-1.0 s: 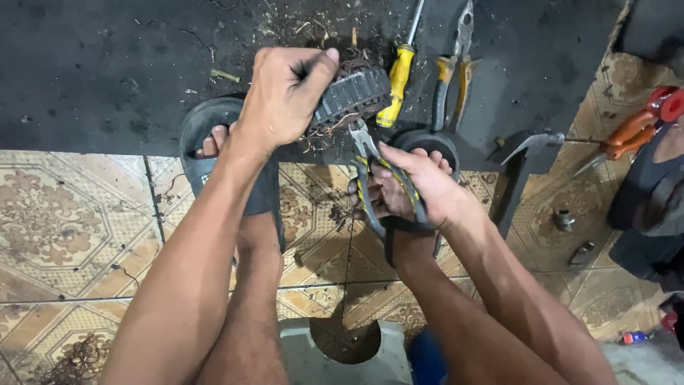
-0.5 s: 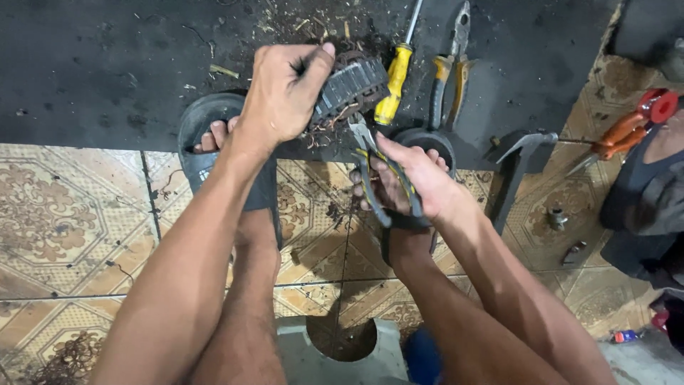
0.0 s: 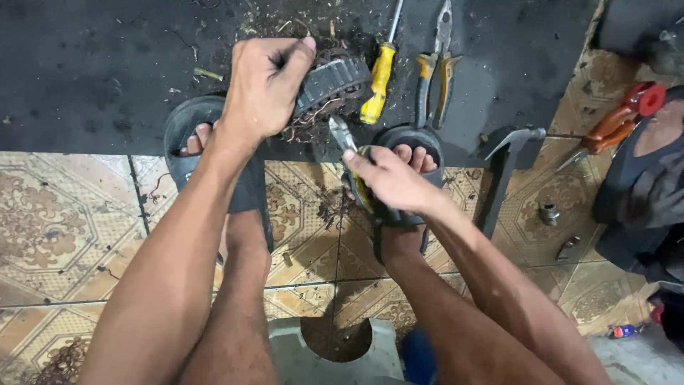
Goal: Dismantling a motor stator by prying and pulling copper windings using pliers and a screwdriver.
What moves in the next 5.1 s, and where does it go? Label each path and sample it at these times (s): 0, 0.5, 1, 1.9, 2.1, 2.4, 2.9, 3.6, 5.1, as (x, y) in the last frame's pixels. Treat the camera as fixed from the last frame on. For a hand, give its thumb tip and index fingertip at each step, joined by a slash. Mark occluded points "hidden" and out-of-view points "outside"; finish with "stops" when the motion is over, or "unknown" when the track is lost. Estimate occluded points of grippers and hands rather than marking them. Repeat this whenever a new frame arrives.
yellow and black cutting pliers: (356, 166) (348, 154) (371, 190) (350, 154) (346, 155) (354, 166) (342, 169) (441, 127) (477, 101)
left hand: (309, 39)/(278, 83) (314, 40)/(290, 86) (303, 38)/(272, 83) (306, 37)/(273, 78) (307, 38)/(276, 80) (306, 35)/(279, 80) (300, 45)/(276, 92) (296, 61)/(285, 99) (302, 49)/(288, 95)
right hand: (347, 156)/(364, 178) (328, 160)/(350, 169) (367, 165)/(362, 189) (333, 160)/(355, 175) (331, 161)/(352, 172) (353, 140)/(340, 166) (360, 165)/(377, 143) (419, 132)/(422, 144) (370, 147)/(320, 120)

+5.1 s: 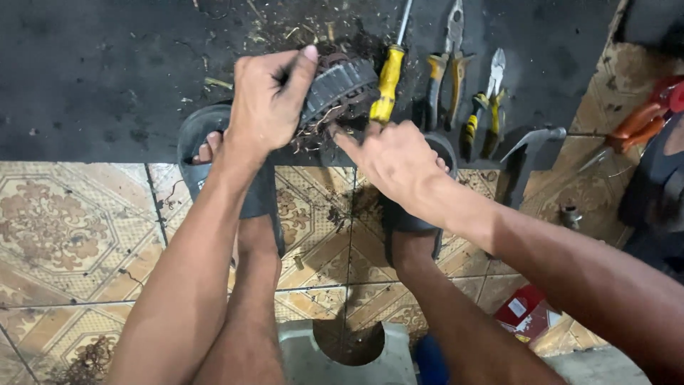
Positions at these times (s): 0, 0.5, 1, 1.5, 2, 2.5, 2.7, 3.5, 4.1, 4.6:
round metal motor stator with copper windings: (333, 90) (313, 81) (327, 90) (358, 109) (344, 61) (332, 107) (317, 99) (325, 164) (330, 167) (319, 168)
yellow-handled screwdriver: (393, 60) (393, 60) (393, 60) (412, 45) (568, 96) (432, 192) (419, 168) (431, 232) (399, 201) (309, 325)
left hand: (311, 56)/(298, 101) (267, 55)/(264, 105) (325, 99)/(253, 71) (353, 160)/(370, 99) (356, 32)/(338, 64) (337, 93)/(310, 119) (328, 78)/(317, 103) (338, 152)/(326, 158) (348, 165)/(315, 117) (360, 351)/(387, 308)
right hand: (381, 152)/(331, 125) (390, 142)/(340, 112) (379, 135)/(397, 79) (406, 112)/(420, 76) outside/(633, 109) (472, 201)/(472, 176) (487, 176)/(478, 159) (470, 224)/(496, 226) (413, 223)/(436, 201) (454, 240)/(468, 185)

